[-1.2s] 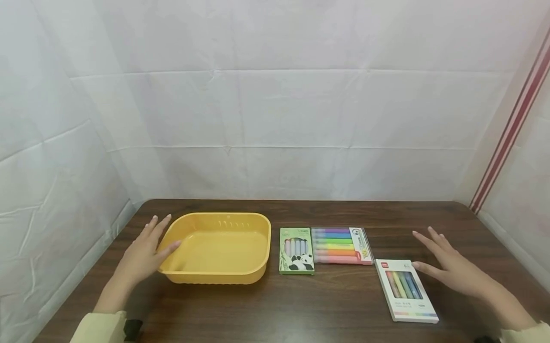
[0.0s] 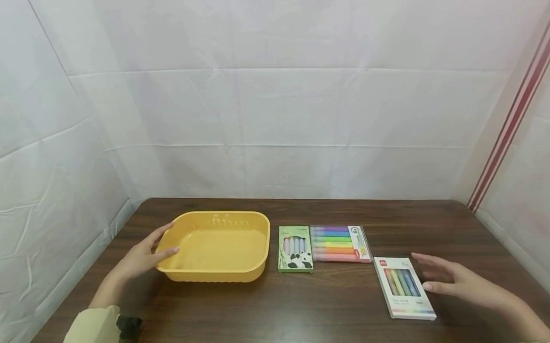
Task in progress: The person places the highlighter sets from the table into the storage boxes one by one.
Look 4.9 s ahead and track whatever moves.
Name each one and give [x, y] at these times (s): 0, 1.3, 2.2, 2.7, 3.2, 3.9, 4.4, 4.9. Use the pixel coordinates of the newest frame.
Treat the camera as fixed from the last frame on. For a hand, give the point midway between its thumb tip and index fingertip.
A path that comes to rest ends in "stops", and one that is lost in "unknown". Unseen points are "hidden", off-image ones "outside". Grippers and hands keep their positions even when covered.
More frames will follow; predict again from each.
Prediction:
right hand: [407, 262] [406, 288] [407, 297] [409, 302] [410, 302] [414, 299] [414, 297] [407, 287]

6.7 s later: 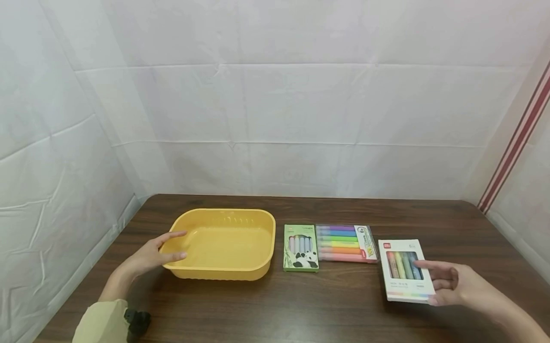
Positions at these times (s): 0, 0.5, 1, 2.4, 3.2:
white box of pastel highlighters: [407, 271] [402, 265] [395, 261] [366, 247] [350, 241]
right hand: [409, 275] [404, 270] [397, 266] [369, 251] [355, 246]

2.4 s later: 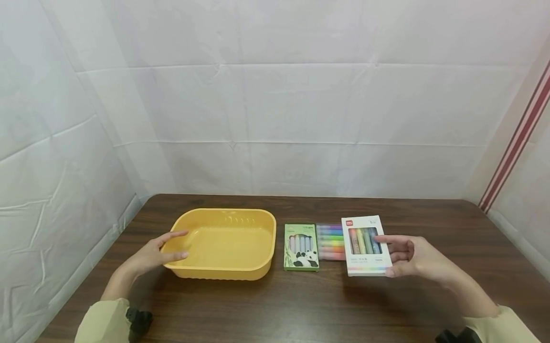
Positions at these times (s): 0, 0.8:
white box of pastel highlighters: [366, 246] [350, 240]
right hand: [369, 251] [355, 245]

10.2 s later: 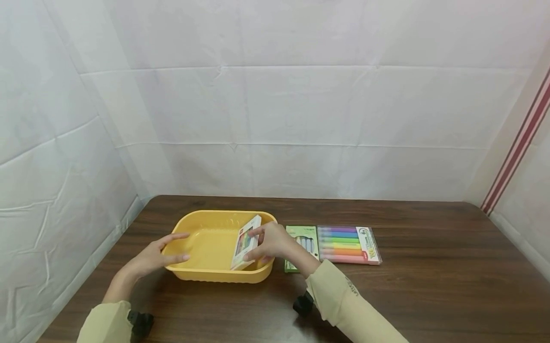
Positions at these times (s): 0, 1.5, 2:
right hand: [243, 243] [255, 243] [260, 240]

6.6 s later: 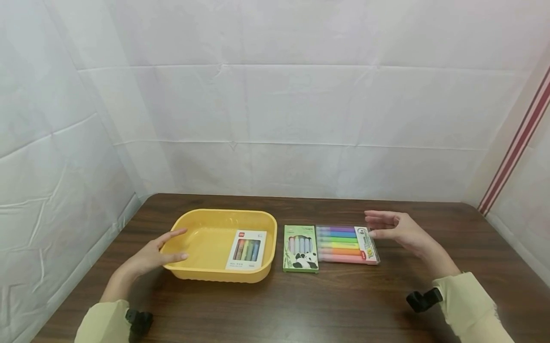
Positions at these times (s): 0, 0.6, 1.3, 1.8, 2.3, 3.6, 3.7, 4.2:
right hand: [357, 220] [359, 223] [358, 230] [356, 234] [354, 238] stops

